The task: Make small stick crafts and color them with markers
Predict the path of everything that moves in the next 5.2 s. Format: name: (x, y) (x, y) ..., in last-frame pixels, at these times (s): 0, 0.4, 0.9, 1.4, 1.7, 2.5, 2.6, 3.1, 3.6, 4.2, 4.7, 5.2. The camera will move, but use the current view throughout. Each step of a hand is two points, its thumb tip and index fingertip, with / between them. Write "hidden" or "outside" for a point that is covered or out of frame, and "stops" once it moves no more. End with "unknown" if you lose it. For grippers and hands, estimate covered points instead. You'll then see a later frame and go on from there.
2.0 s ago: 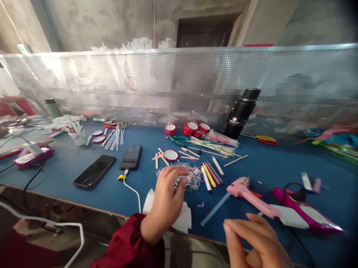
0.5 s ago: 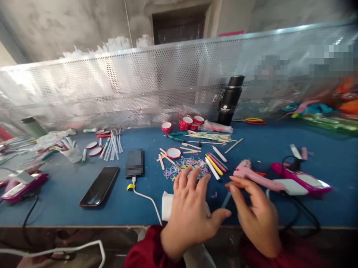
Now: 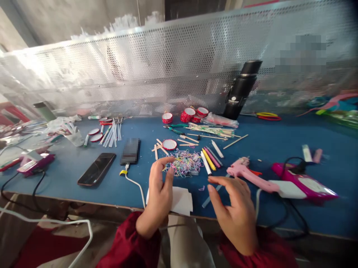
wooden craft stick: (162, 145) (162, 145) (162, 145) (162, 145) (162, 145) (162, 145) (160, 145) (175, 146) (173, 175) (183, 164) (186, 166) (180, 167)
white marker with black end: (206, 164) (206, 164) (206, 164) (206, 164) (206, 164) (206, 164) (206, 164) (206, 164) (206, 164) (206, 164) (218, 171) (247, 186)
left hand: (171, 168)/(175, 162) (196, 191)/(195, 194) (198, 193)/(196, 192) (200, 193)/(196, 194) (200, 194)/(195, 195) (201, 195)/(196, 195) (201, 195)/(196, 194) (183, 175)/(184, 165) (181, 176)/(188, 181) (190, 170)/(192, 171) (190, 168)/(191, 180) (185, 167)/(183, 181)
right hand: (211, 185)/(210, 181) (209, 185)/(208, 181) (218, 188)/(216, 182) (203, 155)/(203, 156) (176, 148)/(171, 137) (164, 146)/(168, 145) (166, 147)/(169, 147) (177, 151)/(186, 156) (231, 165)/(233, 172) (208, 158)/(213, 164) (202, 160)/(205, 162) (268, 209)/(233, 172)

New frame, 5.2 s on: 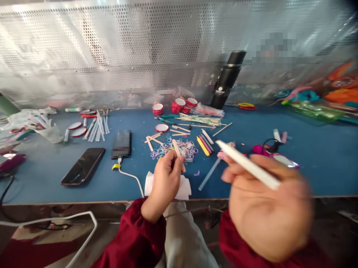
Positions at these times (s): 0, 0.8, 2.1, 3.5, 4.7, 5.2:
white marker with black end: (248, 165) (212, 157) (207, 160) (207, 163) (209, 162) (210, 162)
left hand: (182, 154)/(181, 168) (185, 158)/(184, 171) stops
right hand: (269, 182)/(234, 153) (202, 150)/(203, 150) (197, 153)/(200, 158) (198, 154)/(200, 158) stops

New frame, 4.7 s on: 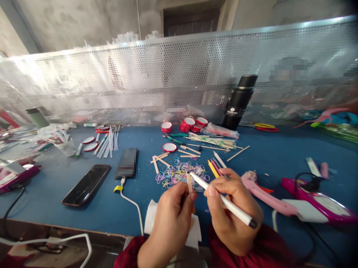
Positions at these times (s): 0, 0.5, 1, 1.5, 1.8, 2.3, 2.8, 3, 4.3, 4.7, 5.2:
white marker with black end: (223, 199) (224, 200) (223, 202) (222, 202) (221, 202) (223, 203) (222, 203) (222, 202) (221, 203) (221, 204) (222, 184)
right hand: (208, 187)/(210, 194) (210, 188)/(212, 195) (210, 189)/(212, 196) (208, 190)/(212, 198) (209, 189)/(213, 198) (208, 189)/(212, 197) (208, 189)/(212, 198) (208, 190)/(212, 198) (207, 191)/(212, 201) (208, 190)/(212, 200) (207, 183)/(199, 173)

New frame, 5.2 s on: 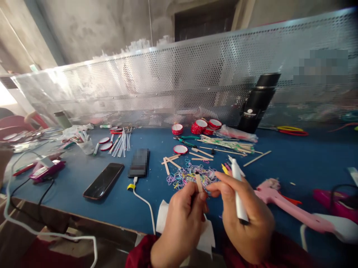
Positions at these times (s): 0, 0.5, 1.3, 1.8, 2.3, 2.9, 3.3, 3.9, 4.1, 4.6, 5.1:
wooden craft stick: (200, 187) (207, 189) (211, 186) (209, 184) (207, 181) (204, 183) (203, 184) (199, 185) (200, 186) stops
white marker with black end: (239, 190) (232, 187) (236, 189) (234, 190) (235, 190) (233, 190) (234, 191) (240, 204) (234, 205) stops
left hand: (204, 192)/(204, 206) (209, 198)/(207, 210) (208, 200)/(207, 208) (214, 200)/(211, 216) (209, 197)/(208, 206) (209, 197)/(208, 210) (210, 196)/(206, 210) (206, 195)/(206, 199) (207, 197)/(205, 203) stops
right hand: (221, 187)/(213, 176) (206, 184)/(212, 181) (210, 185)/(215, 183) (210, 186)/(215, 183) (209, 185)/(215, 182) (208, 187)/(213, 183) (207, 186)/(213, 184) (231, 199)/(222, 182) (223, 197)/(223, 196) stops

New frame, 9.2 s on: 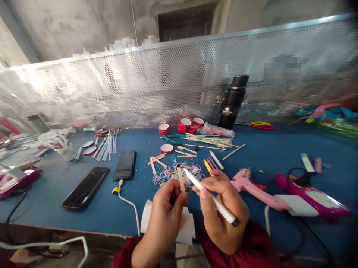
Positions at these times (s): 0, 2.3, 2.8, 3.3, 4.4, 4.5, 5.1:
wooden craft stick: (181, 182) (189, 177) (190, 174) (190, 172) (178, 173) (178, 175) (180, 177)
white marker with black end: (210, 197) (211, 177) (212, 175) (212, 172) (208, 192) (206, 192) (202, 190)
right hand: (202, 188)/(200, 186) (189, 177)/(197, 177) unknown

